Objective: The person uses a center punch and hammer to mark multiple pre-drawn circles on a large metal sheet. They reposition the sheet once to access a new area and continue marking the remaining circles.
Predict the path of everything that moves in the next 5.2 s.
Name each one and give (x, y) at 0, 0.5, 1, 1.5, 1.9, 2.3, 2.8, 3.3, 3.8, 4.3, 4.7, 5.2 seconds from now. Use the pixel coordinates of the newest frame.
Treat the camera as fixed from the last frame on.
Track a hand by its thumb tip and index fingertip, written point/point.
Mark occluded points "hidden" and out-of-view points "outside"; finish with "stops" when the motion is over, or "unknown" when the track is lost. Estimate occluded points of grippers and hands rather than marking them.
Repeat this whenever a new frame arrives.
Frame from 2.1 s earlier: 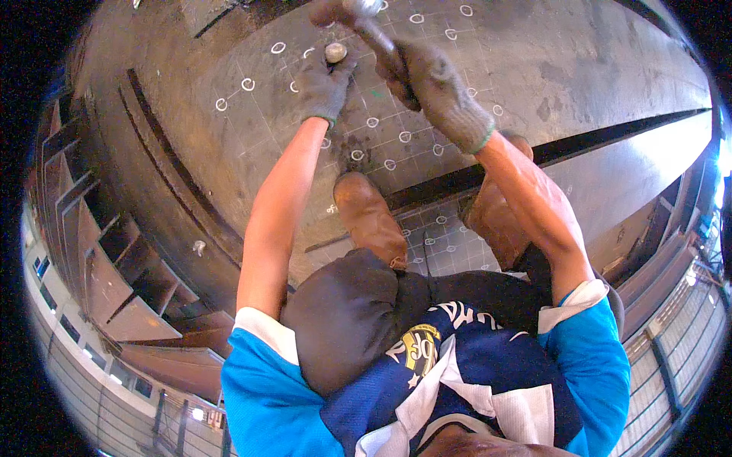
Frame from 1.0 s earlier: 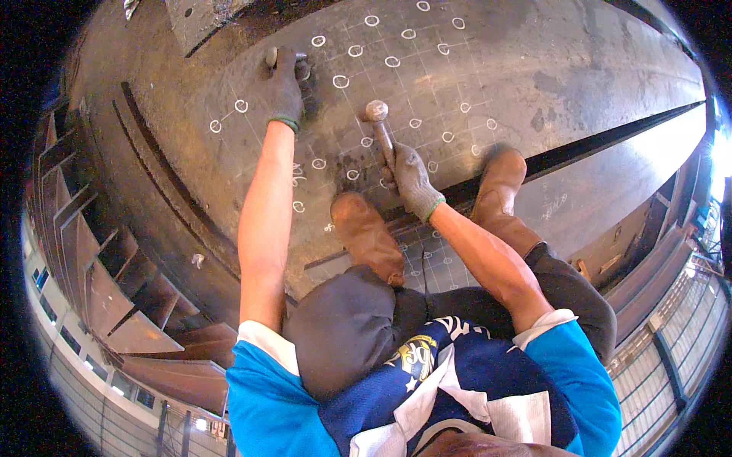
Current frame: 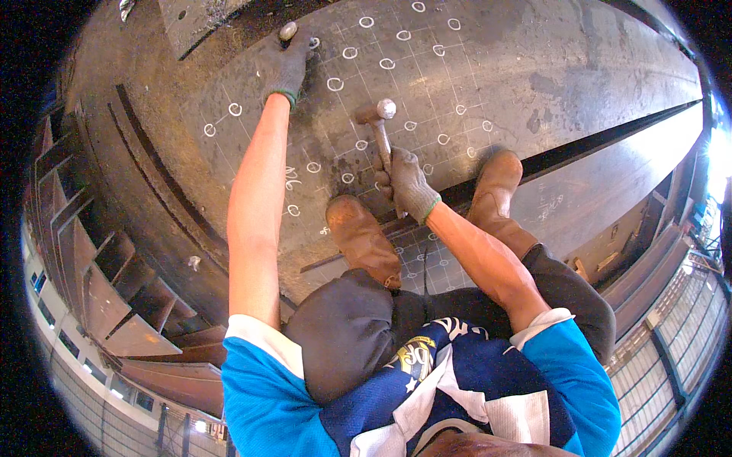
steel hammer: (380, 131) (367, 92) (337, 26) (381, 127) (383, 132) (380, 132) (381, 133) (381, 134) (365, 110) (314, 45) (361, 141) (363, 144)
steel center punch: (293, 34) (300, 31) (307, 29) (255, 83) (273, 72) (274, 72) (276, 71) (274, 72) (281, 68) (292, 67) (284, 73) (249, 89)
left hand: (305, 30)/(298, 35) (317, 28)/(301, 31) (329, 30)/(312, 23) (263, 75)/(261, 73) (283, 69)/(278, 67) (284, 65)/(276, 65) (286, 62)/(279, 64) (286, 66)/(281, 65) (299, 64)/(283, 61) (307, 71)/(292, 64) (298, 70)/(284, 67) (253, 82)/(252, 83)
right hand: (390, 150)/(379, 163) (380, 114)/(377, 130) (358, 43)/(370, 52) (392, 145)/(382, 158) (389, 151)/(380, 164) (389, 150)/(379, 164) (391, 150)/(381, 164) (392, 150)/(382, 164) (377, 135)/(376, 145) (335, 76)/(334, 69) (368, 159)/(368, 169) (370, 163)/(361, 166)

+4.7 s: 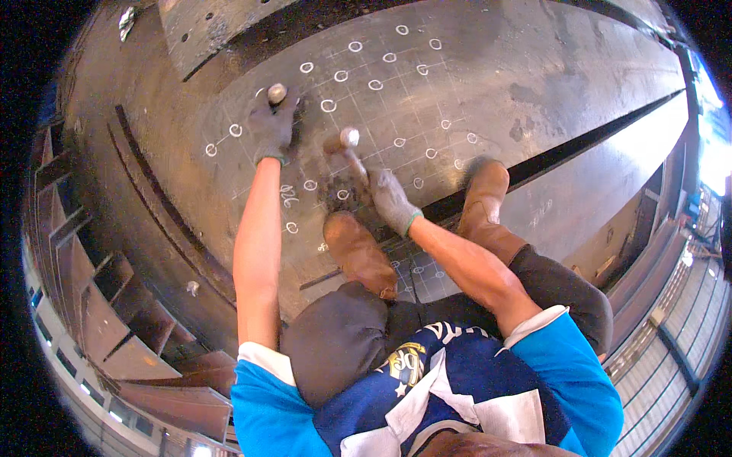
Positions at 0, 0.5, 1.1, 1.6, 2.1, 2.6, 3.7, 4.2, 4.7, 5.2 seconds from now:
steel hammer: (353, 159) (355, 163) (355, 161) (355, 161) (354, 160) (357, 158) (361, 156) (362, 156) (331, 125) (258, 29)
steel center punch: (279, 96) (247, 112) (251, 110) (247, 115) (242, 120) (243, 117) (238, 97) (239, 96) (240, 96) (252, 91)
left hand: (293, 93)/(279, 90) (251, 105)/(249, 106) (248, 104)/(254, 105) (241, 109)/(252, 108) (242, 113)/(244, 115) (249, 108)/(244, 110) (246, 87)/(243, 90) (249, 86)/(243, 89) (250, 90)/(242, 92) (265, 85)/(249, 85)
right hand: (361, 176)/(361, 186) (363, 181)/(354, 185) (374, 170)/(356, 169) (356, 186)/(344, 190) (354, 183)/(341, 188) (361, 180)/(350, 187) (360, 178)/(353, 185) (361, 176)/(355, 185) (349, 140)/(340, 162) (241, 65)/(238, 61)

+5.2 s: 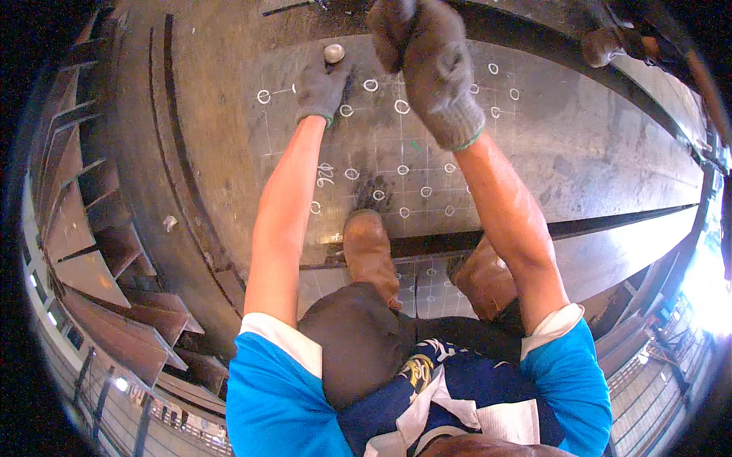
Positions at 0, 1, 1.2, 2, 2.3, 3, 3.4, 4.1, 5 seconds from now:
steel hammer: (403, 7) (405, 160) (403, 161) (402, 156) (401, 157) (377, 123) (419, 42) (382, 157) (387, 168)
steel center punch: (334, 56) (325, 105) (326, 106) (324, 101) (325, 100) (327, 97) (343, 99) (265, 95) (277, 82)
left hand: (351, 58)/(333, 50) (335, 101)/(329, 102) (339, 99)/(332, 101) (337, 96)/(331, 96) (338, 95)/(331, 96) (347, 98)/(335, 95) (358, 106)/(342, 95) (283, 88)/(279, 89) (291, 74)/(286, 80)
right hand: (368, 30)/(365, 23) (404, 184)/(396, 191) (403, 184)/(396, 191) (403, 178)/(395, 187) (401, 177)/(394, 187) (397, 144)/(392, 157) (420, 36)/(382, 80) (391, 175)/(388, 190) (396, 188)/(389, 201)

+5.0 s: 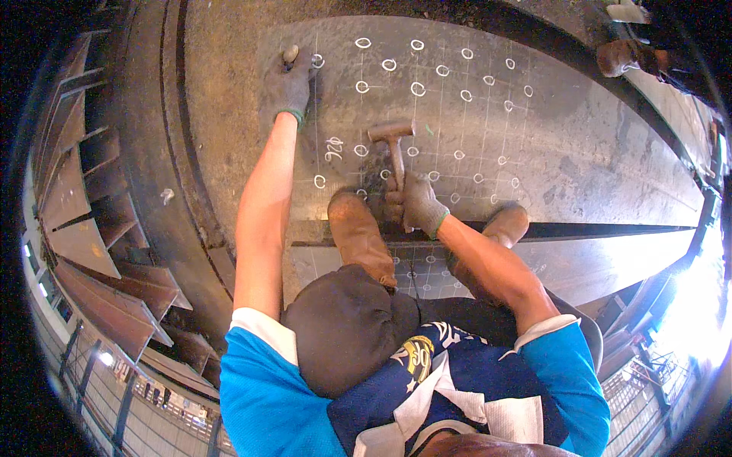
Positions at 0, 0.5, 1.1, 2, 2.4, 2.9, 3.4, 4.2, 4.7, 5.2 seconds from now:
steel hammer: (395, 151) (395, 150) (392, 144) (364, 63) outside (392, 124) (385, 143) (386, 144) (299, 53) (333, 70)
steel center punch: (294, 56) (296, 55) (299, 54) (306, 51) (315, 51) (272, 66) (263, 63) (263, 62) (272, 59) (282, 56)
left hand: (309, 49)/(303, 54) (310, 50)/(299, 52) (313, 48)/(304, 50) (323, 51)/(306, 49) (330, 52)/(311, 45) (289, 60)/(282, 59) (272, 56)/(267, 59) (275, 55)/(268, 59) (290, 53)/(277, 53) (292, 58)/(278, 56)
right hand: (402, 172)/(395, 184) (403, 171)/(395, 183) (401, 162)/(394, 173) (381, 80)/(380, 105) (332, 22)/(328, 17) (405, 145)/(401, 157) (401, 159)/(391, 175) (398, 158)/(392, 174) (332, 80)/(339, 82) (360, 91)/(363, 85)

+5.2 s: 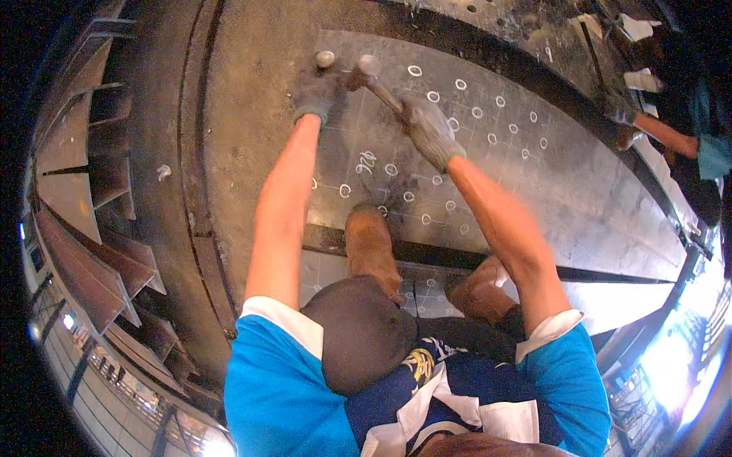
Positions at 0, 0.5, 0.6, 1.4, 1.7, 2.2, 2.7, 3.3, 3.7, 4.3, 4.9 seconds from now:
steel hammer: (377, 88) (404, 167) (398, 167) (376, 166) (371, 168) (366, 173) (252, 203) (389, 139) (418, 129) (418, 163) (421, 157)
steel center punch: (326, 62) (253, 116) (260, 141) (289, 189) (287, 190) (287, 190) (282, 192) (275, 194) (281, 167) (288, 209) (330, 200)
left hand: (336, 66)/(321, 60) (264, 106)/(265, 111) (271, 131)/(273, 135) (293, 182)/(297, 184) (292, 184)/(294, 185) (296, 182)/(293, 183) (309, 198)/(295, 195) (283, 184)/(281, 185) (288, 160)/(290, 164) (308, 196)/(295, 192) (348, 200)/(339, 194)
right hand: (399, 114)/(402, 109) (423, 191)/(423, 185) (418, 192)/(418, 184) (400, 193)/(400, 189) (395, 198)/(395, 192) (391, 199)/(391, 194) (307, 209)/(305, 195) (414, 166)/(410, 155) (462, 134)/(458, 130) (447, 149)/(456, 148) (447, 181)/(452, 178)

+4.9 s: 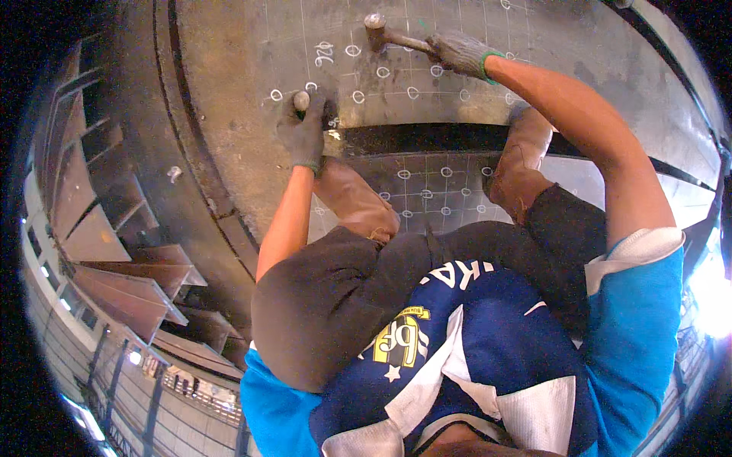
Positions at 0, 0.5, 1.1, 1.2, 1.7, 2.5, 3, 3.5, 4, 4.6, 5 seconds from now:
steel hammer: (395, 38) (396, 38) (393, 43) (392, 42) (391, 42) (378, 51) (278, 32) (373, 52) (417, 104) (390, 86) (397, 111)
steel center punch: (302, 102) (290, 96) (288, 96) (286, 97) (286, 97) (288, 95) (306, 87) (242, 94) (288, 29) (303, 40) (321, 42)
left hand: (320, 94)/(312, 94) (299, 87)/(298, 91) (296, 89)/(295, 90) (297, 91)/(296, 90) (296, 89)/(296, 92) (299, 86)/(295, 89) (318, 82)/(305, 82) (256, 82)/(255, 84) (292, 24)/(293, 27) (314, 36)/(314, 38) (337, 38)/(332, 38)
right hand: (433, 54)/(438, 52) (431, 54)/(429, 47) (429, 55)/(432, 53) (430, 55)/(432, 52) (432, 54)/(427, 49) (421, 61)/(419, 59) (342, 76)/(331, 69) (402, 72)/(408, 72) (428, 130)/(435, 144) (392, 118)/(381, 131) (398, 138)/(386, 147)

